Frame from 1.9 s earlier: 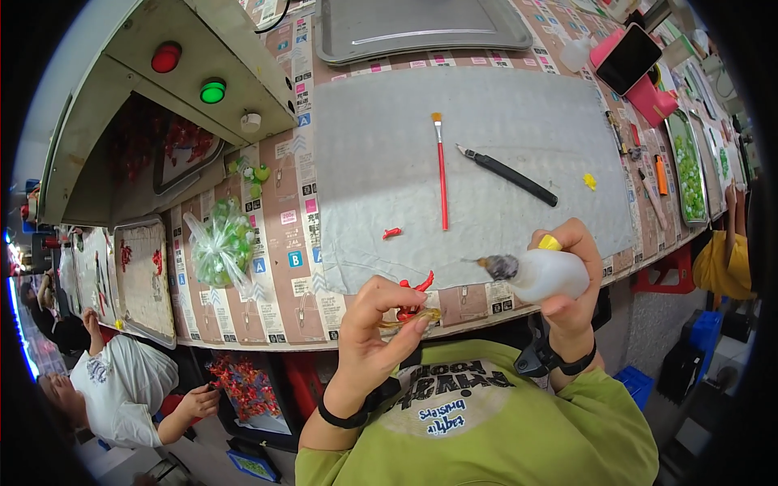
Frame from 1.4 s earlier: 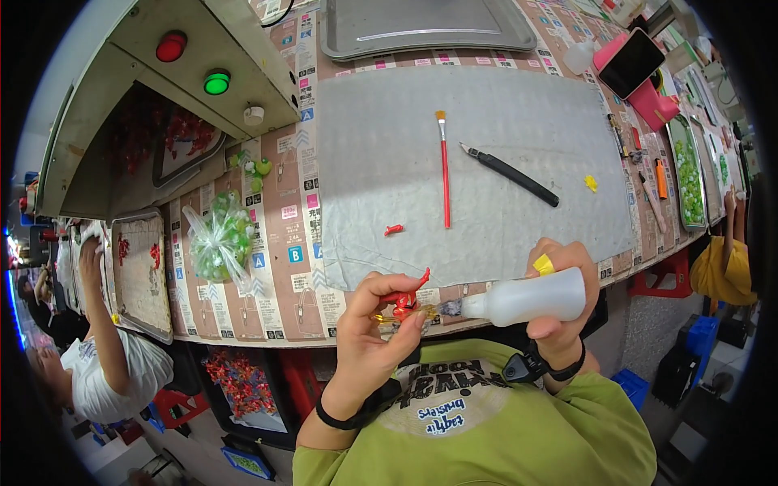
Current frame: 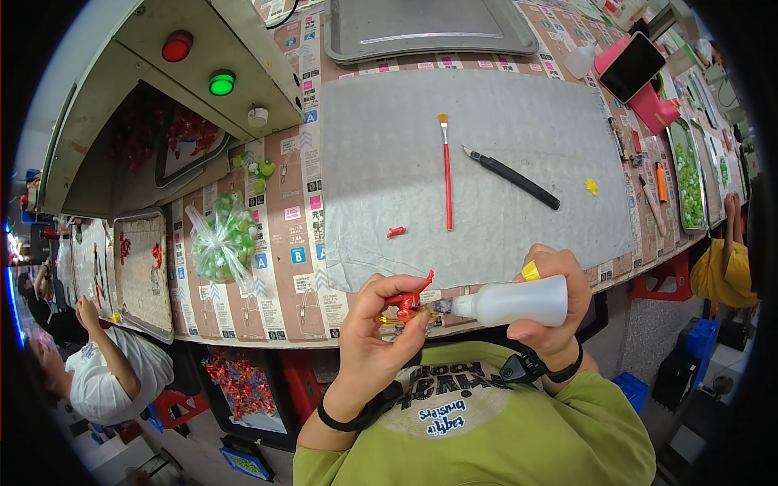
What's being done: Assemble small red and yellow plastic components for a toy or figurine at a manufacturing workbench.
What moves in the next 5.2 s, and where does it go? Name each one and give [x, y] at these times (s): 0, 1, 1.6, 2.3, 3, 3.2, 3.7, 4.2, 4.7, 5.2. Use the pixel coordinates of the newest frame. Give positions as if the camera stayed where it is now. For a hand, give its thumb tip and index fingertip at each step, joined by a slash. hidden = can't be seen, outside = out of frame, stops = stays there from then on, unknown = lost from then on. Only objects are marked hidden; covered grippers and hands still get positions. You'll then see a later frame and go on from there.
red and yellow plastic figurine: hidden [405, 302] [408, 307] [408, 306] [403, 283] [416, 282] [430, 295] [431, 303] [403, 288] [404, 279]
translucent white glue bottle: [513, 304] [528, 306] [517, 308] [519, 308] [617, 170] [609, 161] [585, 159] stops
right hand: [489, 340]/[527, 279] [499, 343]/[539, 281] [494, 346]/[532, 280] [491, 345]/[530, 280] [616, 177]/[622, 162] [600, 168]/[609, 153] [562, 220]/[567, 194] [457, 303]/[455, 289] [580, 196]/[580, 178] [641, 164]/[644, 149]

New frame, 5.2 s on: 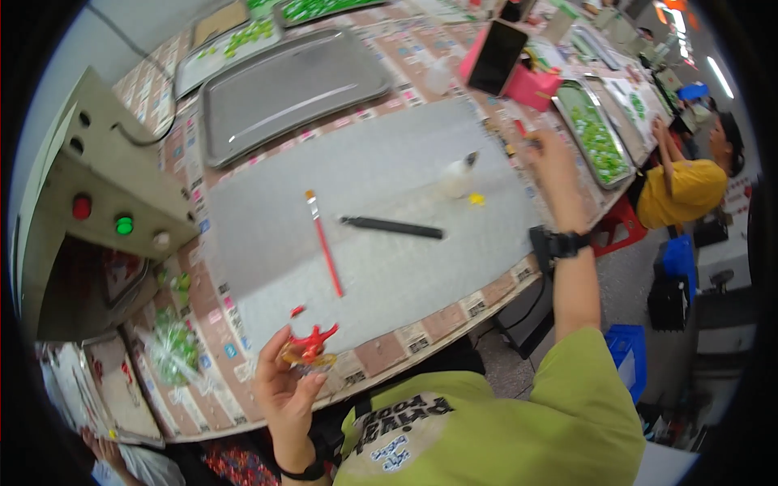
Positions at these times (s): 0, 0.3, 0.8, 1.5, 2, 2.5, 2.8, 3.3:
red and yellow plastic figurine: [311, 349] [331, 344] [326, 357] [323, 352] [336, 357] [342, 351] stops
small dark gray wad: [535, 143] [448, 265] [429, 278] [403, 296] [522, 155] stops
left hand: [321, 371]/[281, 329] [352, 371]/[307, 323] [353, 376]/[311, 334] [344, 373]/[305, 336] [335, 378]/[310, 327] [348, 375]/[327, 344] [340, 363]/[328, 341] [340, 360]/[339, 353]
right hand: [533, 149]/[533, 134] [447, 278]/[439, 246] [358, 362]/[340, 351] [400, 306]/[388, 288] [466, 235]/[469, 209] [355, 351]/[357, 347] [351, 341]/[357, 338] [350, 348]/[359, 340]

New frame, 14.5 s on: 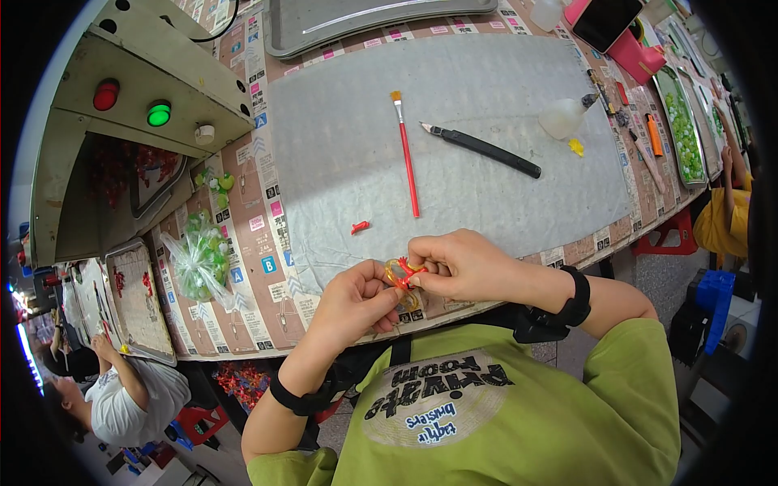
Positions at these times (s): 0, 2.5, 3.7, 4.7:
left hand: [402, 288]/[396, 287] [401, 287]/[398, 284] [402, 286]/[399, 287] [378, 291]/[386, 288]

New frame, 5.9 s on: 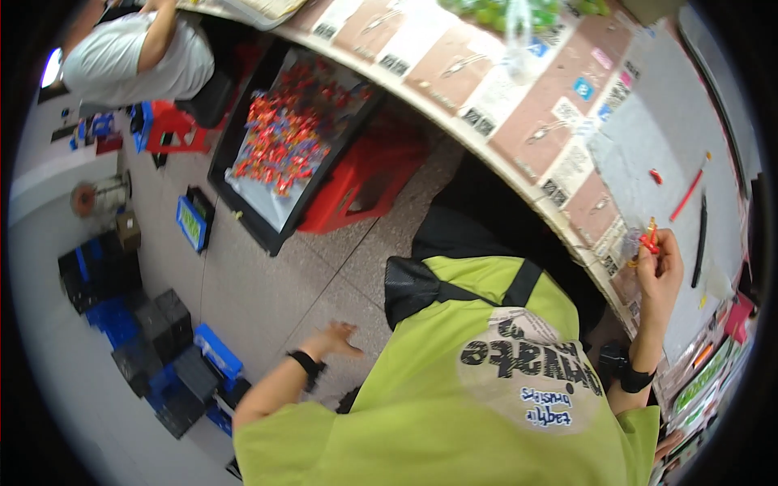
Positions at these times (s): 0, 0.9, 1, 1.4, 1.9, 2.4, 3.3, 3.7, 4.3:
red and yellow plastic figurine: [648, 241] [644, 246] [639, 247] [628, 244] [642, 244] [639, 244] [633, 241] [630, 240] [617, 256]
left hand: [361, 358]/[356, 327] [381, 396]/[389, 407] [382, 387]/[387, 395] [387, 346]/[387, 351] [390, 113]/[397, 123] [330, 274]/[300, 254] unknown
right hand: [642, 247]/[645, 244] [641, 250]/[646, 245] [635, 254]/[643, 250] [627, 254]/[639, 251] [639, 247]/[644, 241] [637, 250]/[642, 245] [637, 250]/[648, 248] [627, 250]/[638, 247] [615, 275]/[612, 261]

